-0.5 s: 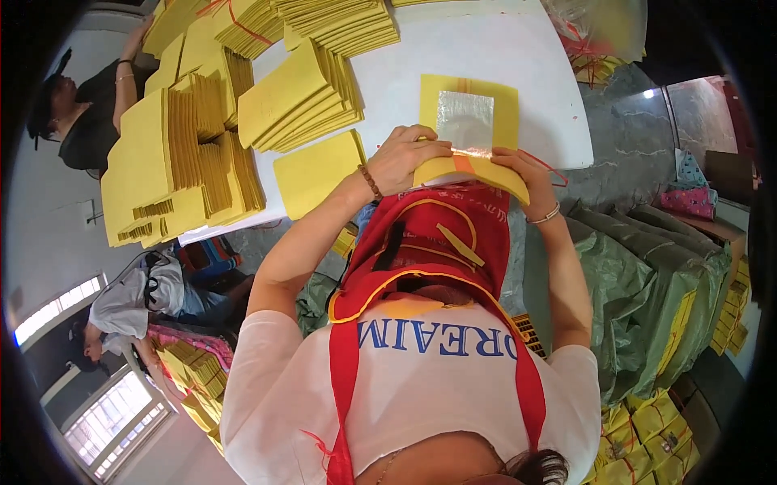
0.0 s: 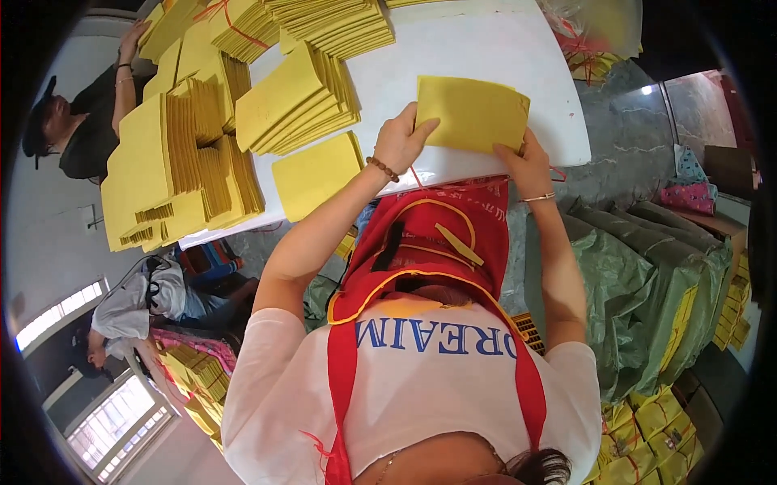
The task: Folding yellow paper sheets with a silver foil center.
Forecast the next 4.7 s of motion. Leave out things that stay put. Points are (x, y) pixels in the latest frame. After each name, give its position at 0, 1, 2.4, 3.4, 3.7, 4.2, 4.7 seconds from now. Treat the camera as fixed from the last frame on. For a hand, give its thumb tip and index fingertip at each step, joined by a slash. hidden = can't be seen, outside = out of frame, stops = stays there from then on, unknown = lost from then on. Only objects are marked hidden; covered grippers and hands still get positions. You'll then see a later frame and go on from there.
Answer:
left hand: (437, 117)/(427, 120) (427, 113)/(416, 101) (451, 123)/(457, 97) (479, 124)/(485, 99) (483, 131)/(487, 101) (485, 131)/(492, 103) (483, 132)/(495, 107)
right hand: (497, 144)/(505, 126) (496, 143)/(501, 120) (496, 135)/(500, 115) (494, 135)/(498, 115) (494, 136)/(499, 117) (494, 134)/(497, 120) (498, 131)/(501, 106)

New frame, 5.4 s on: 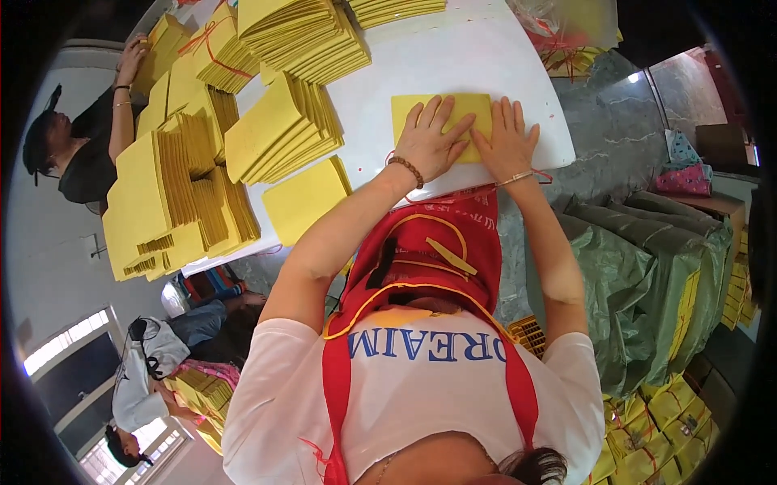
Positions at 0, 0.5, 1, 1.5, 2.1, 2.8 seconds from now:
right hand: (477, 130)/(494, 102) (469, 117)/(483, 91) (485, 114)/(491, 97) (482, 101)/(484, 98) (484, 97)/(485, 93) (452, 129)/(462, 96)

